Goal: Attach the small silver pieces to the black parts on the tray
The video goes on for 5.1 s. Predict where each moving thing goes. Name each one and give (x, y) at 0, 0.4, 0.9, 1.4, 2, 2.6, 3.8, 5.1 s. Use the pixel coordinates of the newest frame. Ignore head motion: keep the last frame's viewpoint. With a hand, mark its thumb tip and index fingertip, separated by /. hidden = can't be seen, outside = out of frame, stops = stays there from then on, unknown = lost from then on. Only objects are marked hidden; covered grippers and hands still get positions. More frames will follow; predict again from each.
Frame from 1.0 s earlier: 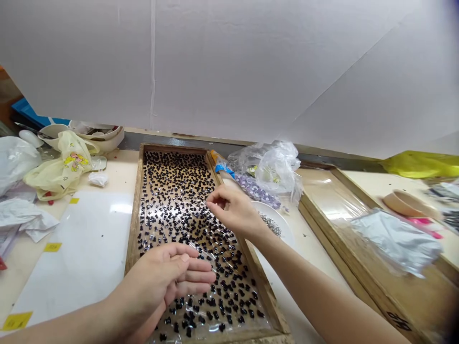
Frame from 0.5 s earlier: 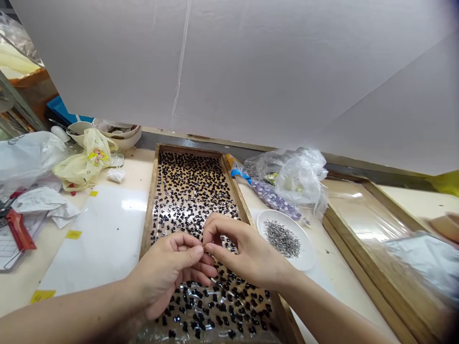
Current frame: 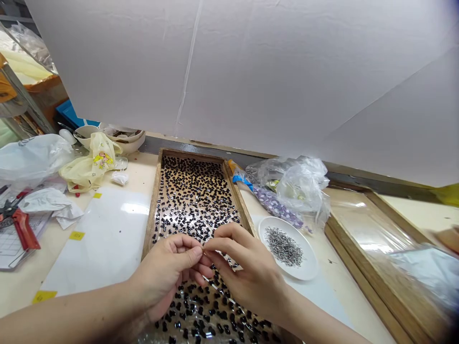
small silver pin: (203, 248) (204, 250) (206, 253) (228, 209) (216, 207) (216, 203) hidden hidden
left hand: (208, 249)/(204, 254) (204, 247)/(202, 258) (209, 249)/(206, 261) (209, 251)/(206, 261) (209, 251)/(205, 261) (209, 251)/(206, 261) (215, 282)/(215, 260) (207, 251)/(214, 251)
right hand: (213, 249)/(205, 250) (213, 254)/(206, 253) (216, 259)/(210, 260) (232, 211)/(230, 215) (219, 206)/(218, 213) (222, 208)/(220, 211) (215, 206)/(213, 211) (212, 205)/(210, 210)

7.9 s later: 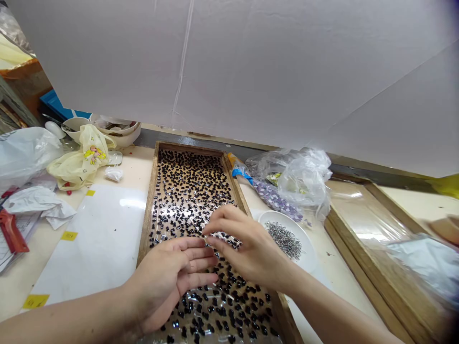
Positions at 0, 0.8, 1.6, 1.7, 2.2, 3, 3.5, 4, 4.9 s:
small silver pin: (204, 236) (200, 209) (191, 205) (191, 205) (191, 204) hidden hidden hidden hidden
left hand: (203, 266)/(212, 243) (200, 259)/(214, 251) stops
right hand: (210, 233)/(202, 234) (205, 210)/(203, 215) (193, 204)/(194, 210) (193, 204)/(194, 209) (193, 204)/(194, 209) (199, 200)/(192, 204) (193, 200)/(192, 206) stops

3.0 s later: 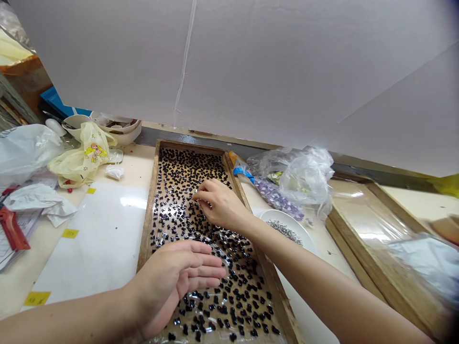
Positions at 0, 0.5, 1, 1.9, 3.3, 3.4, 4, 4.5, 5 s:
small silver pin: hidden hidden hidden hidden (263, 251) (261, 249) (248, 246) stops
left hand: (206, 259)/(215, 251) (206, 257)/(214, 251) (205, 258)/(214, 250) (206, 258)/(214, 251) (185, 228)/(191, 227) (181, 217)/(186, 219) (186, 198)/(191, 204) (189, 198)/(192, 206) (190, 199)/(191, 207)
right hand: (201, 199)/(193, 202) (195, 199)/(193, 205) (193, 197)/(193, 202) (196, 199)/(192, 203) (273, 260)/(260, 256) (272, 257)/(259, 254) (260, 253)/(248, 248) stops

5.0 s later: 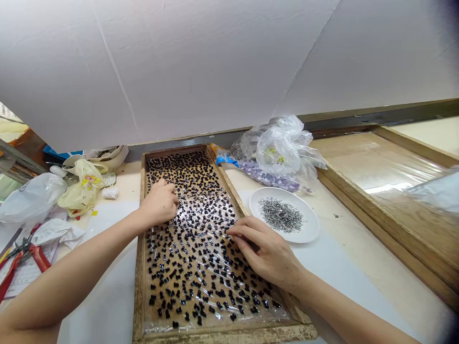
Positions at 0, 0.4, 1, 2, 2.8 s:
left hand: (173, 202)/(179, 208) (174, 200)/(179, 208) (171, 205)/(178, 210) (178, 201)/(179, 207) (182, 199)/(181, 206)

